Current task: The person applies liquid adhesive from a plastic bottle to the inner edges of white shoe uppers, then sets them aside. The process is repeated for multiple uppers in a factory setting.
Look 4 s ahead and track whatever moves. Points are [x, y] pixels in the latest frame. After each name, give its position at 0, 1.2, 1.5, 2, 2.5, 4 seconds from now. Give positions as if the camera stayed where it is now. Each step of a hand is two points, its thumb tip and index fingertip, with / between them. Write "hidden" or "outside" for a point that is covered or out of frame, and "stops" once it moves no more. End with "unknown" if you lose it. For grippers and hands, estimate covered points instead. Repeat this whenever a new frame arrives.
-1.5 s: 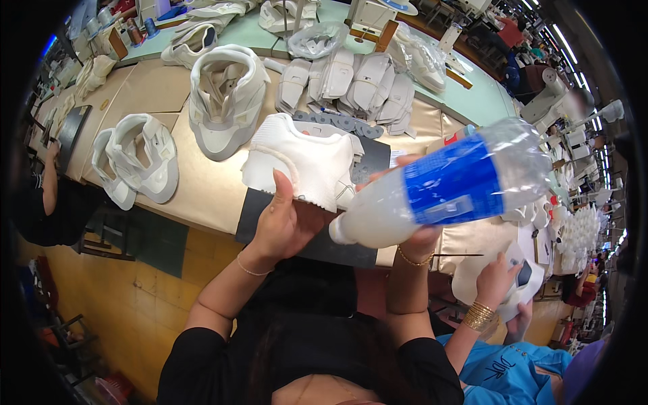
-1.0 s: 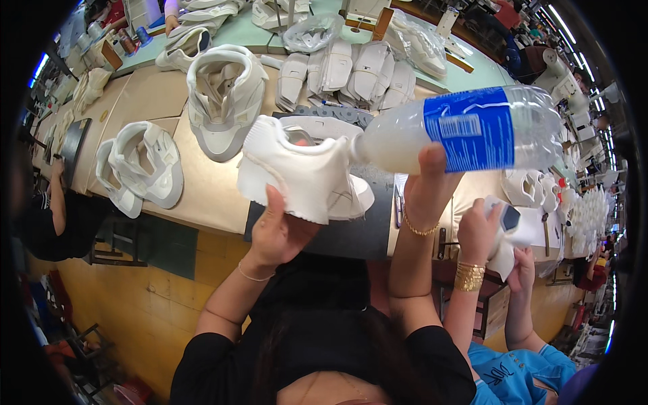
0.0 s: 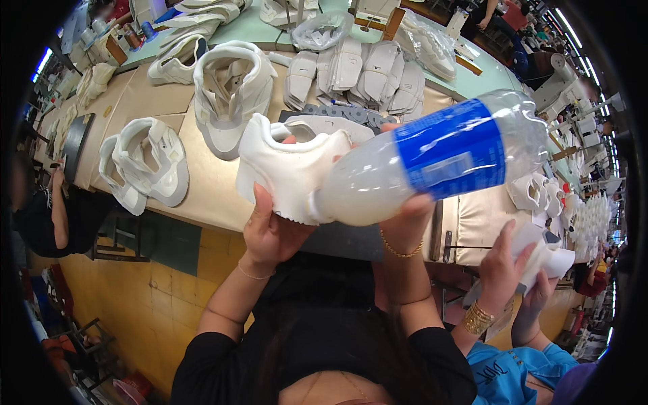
white shoe upper: [292, 170] [265, 213] [279, 204] [297, 174] [299, 171] [294, 166]
plastic bottle with blue label: [433, 160] [466, 139] [466, 133] [414, 146] [408, 149] [408, 167]
left hand: [249, 179]/[296, 140] [194, 219]/[301, 177] [238, 190]/[288, 179] [312, 192]/[321, 183] [309, 179]/[322, 175] [291, 164]/[318, 159]
right hand: [414, 189]/[407, 135] [493, 153]/[452, 113] [494, 150]/[445, 108] [359, 181]/[387, 142] [349, 179]/[382, 144] [353, 203]/[381, 161]

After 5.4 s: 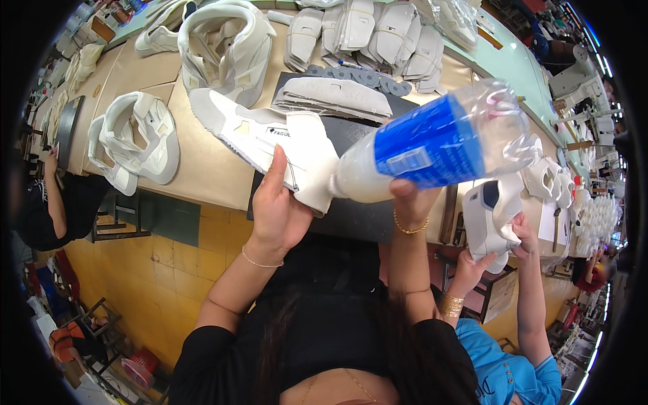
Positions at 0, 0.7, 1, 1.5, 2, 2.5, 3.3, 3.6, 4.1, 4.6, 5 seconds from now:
white shoe upper: [281, 150] [272, 150] [269, 149] [264, 149] [260, 171] [261, 167] [289, 167] [291, 165] [344, 215] [357, 156] [231, 169]
plastic bottle with blue label: [433, 145] [430, 160] [431, 175] [409, 139] [476, 66] stops
glue bottle with red band: [514, 103] [514, 103] [514, 103] [514, 103] [514, 103] [514, 103] [514, 103] [514, 103] [514, 103] [493, 110] [481, 103]
left hand: [272, 149]/[307, 132] [245, 145]/[280, 120] unknown
right hand: [383, 182]/[410, 125] [391, 196]/[406, 124] [394, 208]/[398, 137] [405, 183]/[384, 118] [452, 64]/[472, 72] [455, 64]/[477, 76] [360, 124]/[357, 118] [287, 144]/[306, 145] [325, 194]/[320, 183] [507, 122]/[487, 90] [495, 102]/[483, 82]

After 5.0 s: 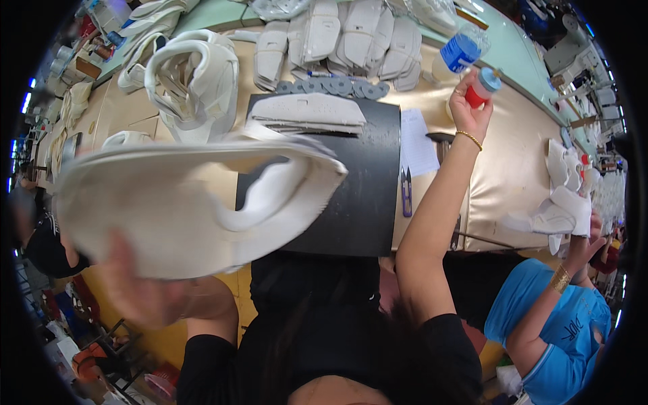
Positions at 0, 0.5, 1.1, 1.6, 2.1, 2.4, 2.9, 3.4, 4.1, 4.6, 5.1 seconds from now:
white shoe upper: [197, 202] [122, 205] [279, 175] [286, 158] [281, 154] [284, 146] [290, 137] [282, 137] [286, 138] [282, 145] [280, 151]
glue bottle with red band: [474, 97] [495, 129] [466, 180] [369, 130] [346, 117] [332, 105] [366, 89] [367, 103] [351, 116] [319, 101] [315, 102]
left hand: [123, 234]/[118, 189] [76, 263]/[57, 228] [251, 134]/[251, 87] [273, 63]/[275, 38] [277, 51]/[282, 33] [282, 40]/[287, 37] [278, 36]/[288, 37] [270, 46]/[287, 40] [282, 45]/[279, 47] [301, 40]/[300, 43] [292, 38]/[308, 50]
right hand: [491, 94]/[475, 74] [469, 118]/[485, 101] [435, 186]/[453, 148] [330, 146]/[350, 123] [310, 131]/[324, 116] [298, 120]/[311, 103] [338, 98]/[344, 83] [334, 124]/[344, 90] [338, 124]/[351, 98] [293, 123]/[309, 103] [287, 125]/[301, 103]

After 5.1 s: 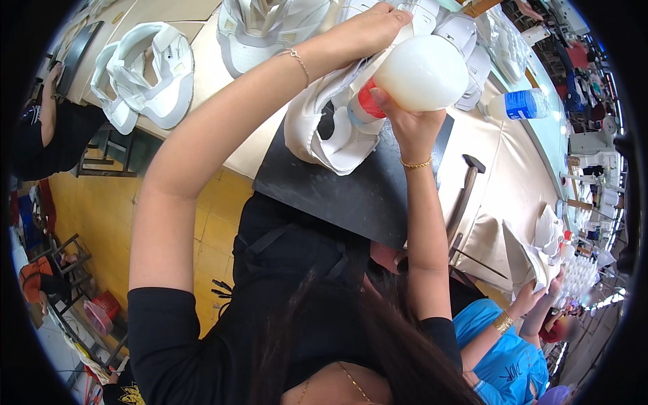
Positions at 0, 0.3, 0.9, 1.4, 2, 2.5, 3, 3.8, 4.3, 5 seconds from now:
white shoe upper: [332, 111] [336, 116] [349, 135] [262, 177] [234, 180] [240, 173] [251, 168] [330, 142] [313, 142] [274, 154]
glue bottle with red band: [408, 83] [412, 93] [407, 149] [371, 186] [341, 180] [342, 192] [358, 192] [405, 166] [390, 183] [377, 179]
left hand: [405, 13]/[402, 29] [401, 18]/[401, 20] [310, 125]/[323, 64] [191, 205]/[224, 139] [174, 212]/[201, 154] [181, 224]/[190, 170] [181, 206]/[199, 153] [264, 144]/[273, 106] [243, 141]/[237, 101] [236, 182]/[208, 131]
right hand: [367, 90]/[387, 76] [378, 99]/[394, 88] [373, 149]/[396, 135] [331, 194]/[359, 170] [286, 206]/[305, 165] [291, 210]/[304, 170] [305, 212]/[320, 180] [361, 164]/[387, 149] [359, 185]/[376, 167] [365, 196]/[370, 152]

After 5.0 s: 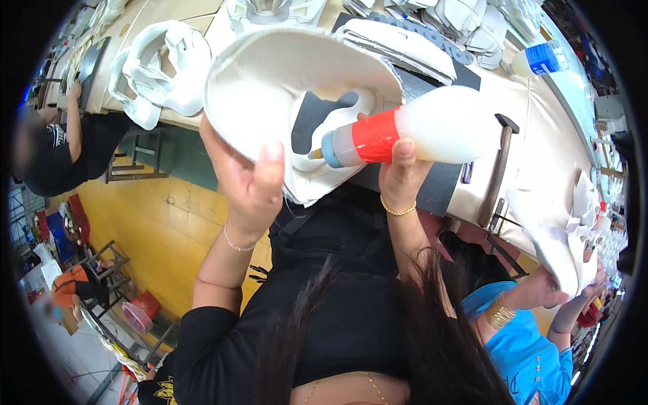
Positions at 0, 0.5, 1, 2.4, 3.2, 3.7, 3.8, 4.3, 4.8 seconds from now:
white shoe upper: [299, 106] [242, 132] [240, 127] [253, 127] [261, 132] [261, 136] [263, 129] [261, 130] [259, 124]
glue bottle with red band: [410, 132] [372, 96] [372, 88] [387, 110] [405, 124] [404, 124] [404, 114] [404, 118] [404, 107]
left hand: [261, 137]/[229, 93] [254, 166]/[250, 154] [253, 160]/[245, 138] [264, 157]/[257, 133] [267, 158]/[259, 132] [268, 156]/[260, 133] [269, 157]/[262, 134] stops
right hand: [400, 146]/[400, 107] [320, 128]/[346, 88] [319, 107]/[347, 75] [333, 137]/[364, 98] [370, 137]/[389, 111] [379, 133]/[396, 109] [379, 124]/[396, 100] [377, 129]/[392, 103] [383, 113]/[393, 89]

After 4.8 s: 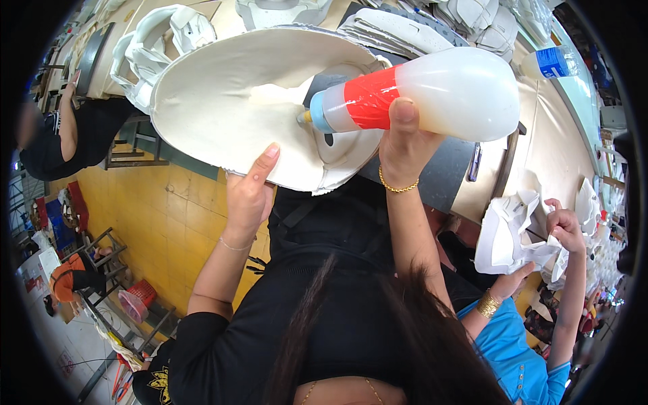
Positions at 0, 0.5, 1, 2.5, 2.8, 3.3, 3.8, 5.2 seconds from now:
white shoe upper: [263, 109] [266, 121] [267, 126] [273, 122] [275, 116] [277, 115] [420, 87] [385, 104]
glue bottle with red band: [417, 97] [414, 125] [411, 135] [414, 137] [432, 126] [427, 131] [507, 144] [480, 104]
left hand: [274, 148]/[268, 124] [272, 149]/[263, 123] [275, 154]/[262, 127] [281, 156]/[265, 128] [287, 157]/[271, 127] [286, 155]/[271, 126] [378, 92]/[371, 68] [442, 64]/[449, 55]
right hand: [397, 101]/[405, 78] [381, 137]/[404, 106] [388, 148]/[407, 117] [410, 149]/[410, 119] [427, 130]/[429, 108] [417, 140]/[424, 113] [535, 153]/[512, 119] [456, 98]/[472, 92]

